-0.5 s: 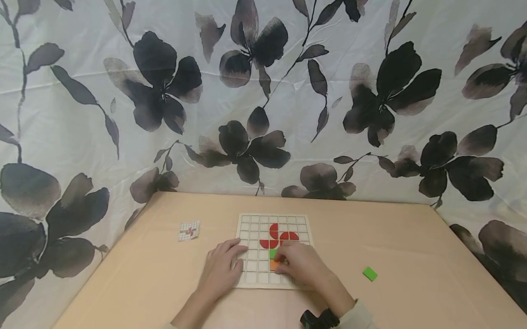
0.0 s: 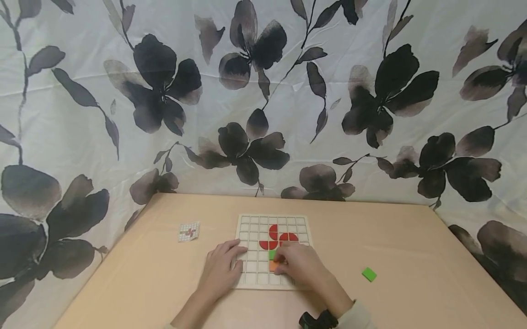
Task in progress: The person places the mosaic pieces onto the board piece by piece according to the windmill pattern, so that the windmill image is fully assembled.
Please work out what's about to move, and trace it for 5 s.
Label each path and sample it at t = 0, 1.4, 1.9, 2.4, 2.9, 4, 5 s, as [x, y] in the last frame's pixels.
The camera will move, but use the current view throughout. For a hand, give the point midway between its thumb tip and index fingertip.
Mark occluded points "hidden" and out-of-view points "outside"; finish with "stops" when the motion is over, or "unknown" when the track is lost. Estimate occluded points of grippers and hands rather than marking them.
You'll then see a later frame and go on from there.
green square mosaic tile: [369, 274] [369, 274] [369, 274] [365, 266] [349, 243] [321, 241] [278, 266]
right hand: [273, 269] [299, 249] [367, 269] [367, 269] [352, 246] [322, 244] [278, 270]

